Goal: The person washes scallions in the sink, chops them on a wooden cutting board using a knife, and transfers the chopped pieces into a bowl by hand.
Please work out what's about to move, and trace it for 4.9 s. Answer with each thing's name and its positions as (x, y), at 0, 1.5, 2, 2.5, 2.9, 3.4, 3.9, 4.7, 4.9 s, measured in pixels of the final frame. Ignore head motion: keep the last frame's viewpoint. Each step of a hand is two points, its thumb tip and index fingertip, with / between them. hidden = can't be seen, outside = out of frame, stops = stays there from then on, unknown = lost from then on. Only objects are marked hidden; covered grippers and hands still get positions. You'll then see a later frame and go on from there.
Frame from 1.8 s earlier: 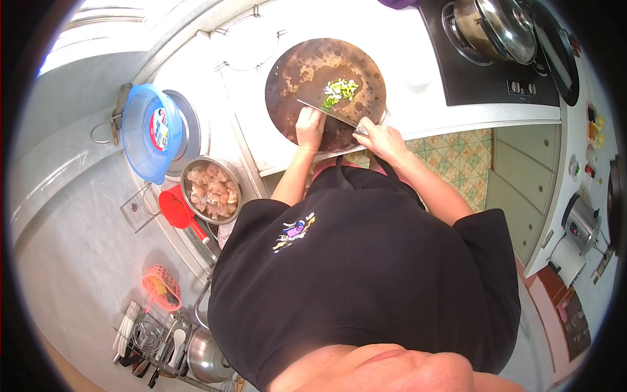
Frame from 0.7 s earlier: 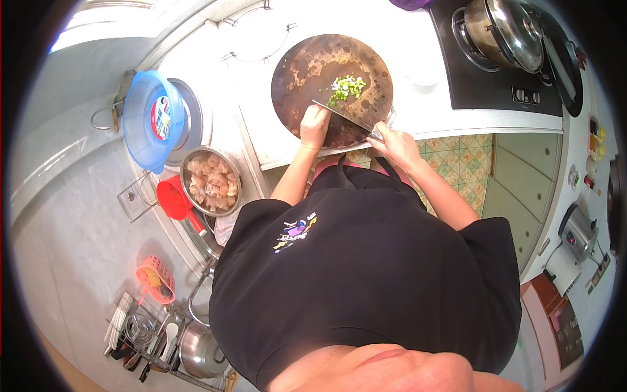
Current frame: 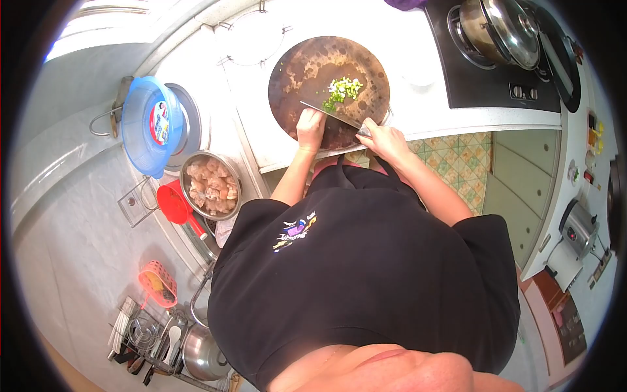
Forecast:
steel cleaver: (335, 117) (330, 117) (335, 122) (339, 113) (327, 123) stops
left hand: (325, 115)/(324, 113) (324, 119)/(324, 117) (321, 122)/(321, 119) (323, 122)/(322, 121) (319, 120)/(316, 120) (318, 121)/(315, 121) stops
right hand: (360, 138)/(371, 130) (355, 138)/(366, 130) (362, 144)/(372, 136) (361, 139)/(372, 132) (355, 143)/(366, 133) stops

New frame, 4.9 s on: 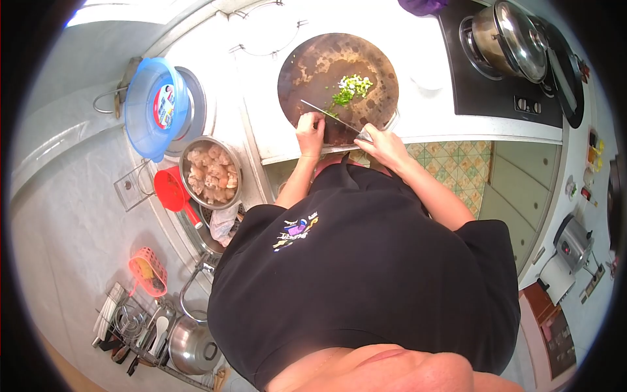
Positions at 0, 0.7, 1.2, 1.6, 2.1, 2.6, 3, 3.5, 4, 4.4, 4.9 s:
steel cleaver: (334, 118) (334, 121) (357, 107) (372, 115) (388, 91) (395, 86) (373, 84) (347, 90) (437, 81) (459, 92) (471, 95)
chopped scallions: (352, 89) (352, 89) (352, 89) (359, 85) (357, 88) (348, 91) (348, 90) (336, 90) (430, 70) hidden hidden
left hand: (322, 119)/(320, 118) (320, 119)/(318, 120) (325, 105)/(321, 96) (353, 109)/(353, 88) (339, 105)/(346, 94) (350, 127)/(330, 94) (353, 98)/(320, 75) (341, 82)/(326, 71) (442, 68)/(434, 54) (443, 65)/(442, 61) (452, 69)/(452, 59)
right hand: (358, 142)/(369, 136) (357, 144)/(367, 135) (386, 136)/(391, 120) (390, 141)/(392, 122) (403, 128)/(408, 120) (405, 113)/(406, 107) (385, 113)/(393, 100) (358, 121)/(365, 104) (427, 104)/(437, 95) (455, 120)/(462, 112) (467, 126)/(469, 119)

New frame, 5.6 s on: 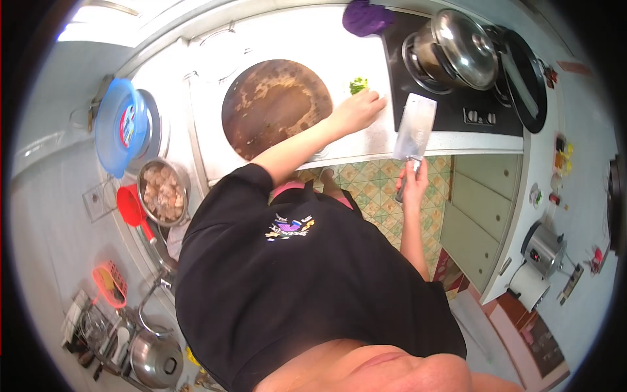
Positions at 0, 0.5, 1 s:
steel cleaver: (415, 128) (348, 123) (311, 128)
left hand: (371, 110)/(378, 107) (273, 104)/(274, 100) (272, 122)/(269, 121)
right hand: (409, 162)/(412, 154) (359, 155)/(367, 141) (321, 155)/(329, 140)

